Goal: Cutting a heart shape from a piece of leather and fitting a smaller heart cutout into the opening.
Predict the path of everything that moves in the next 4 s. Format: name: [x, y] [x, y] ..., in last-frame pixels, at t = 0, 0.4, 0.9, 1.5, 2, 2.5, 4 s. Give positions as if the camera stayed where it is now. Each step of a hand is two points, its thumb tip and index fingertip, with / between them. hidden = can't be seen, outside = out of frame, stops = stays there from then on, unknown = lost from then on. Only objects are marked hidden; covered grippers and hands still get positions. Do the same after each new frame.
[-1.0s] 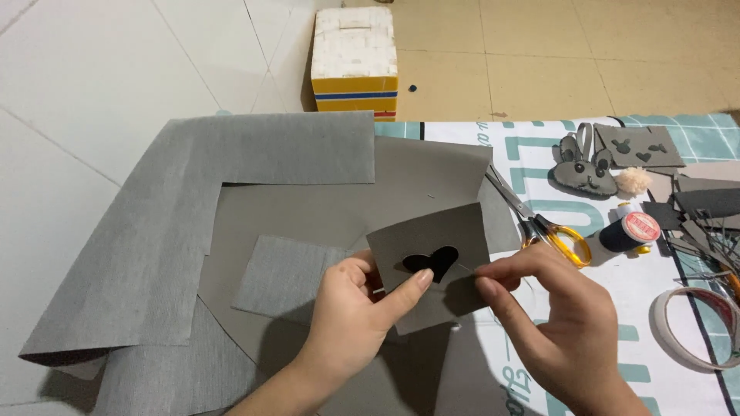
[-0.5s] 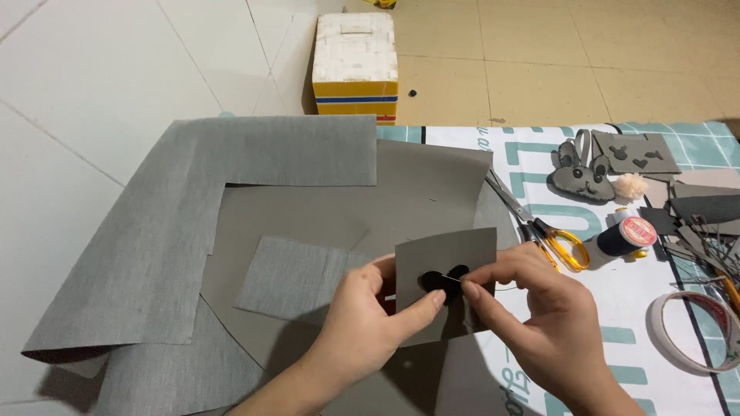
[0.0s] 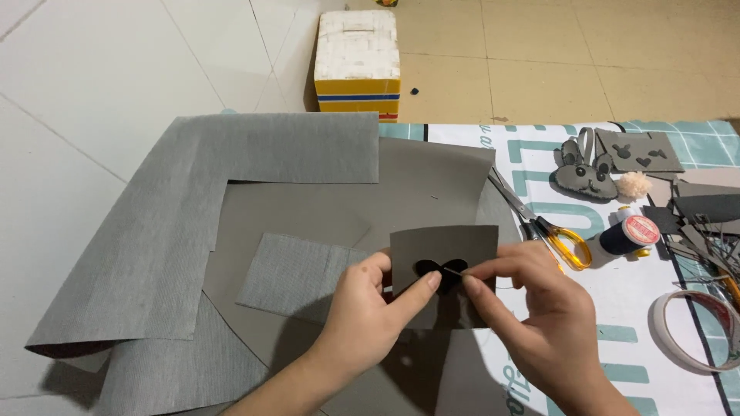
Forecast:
grey leather square with black heart: [444, 275] [443, 270] [445, 272] [447, 274] [449, 274] [468, 297] [423, 249]
sewing needle with dark thread: [454, 272] [474, 271] [453, 271] [453, 274] [456, 274] hidden hidden
left hand: [435, 277]/[428, 280] [433, 273]/[421, 298] [437, 275]/[409, 301] [439, 277]/[438, 287] [442, 279]/[436, 291] [416, 291]/[441, 283] [409, 262]/[404, 242]
right hand: [472, 283]/[472, 281] [485, 280]/[484, 272] [468, 283]/[466, 285] [468, 287]/[464, 283] [469, 288]/[468, 284] [478, 306]/[480, 303] [469, 288]/[487, 329]

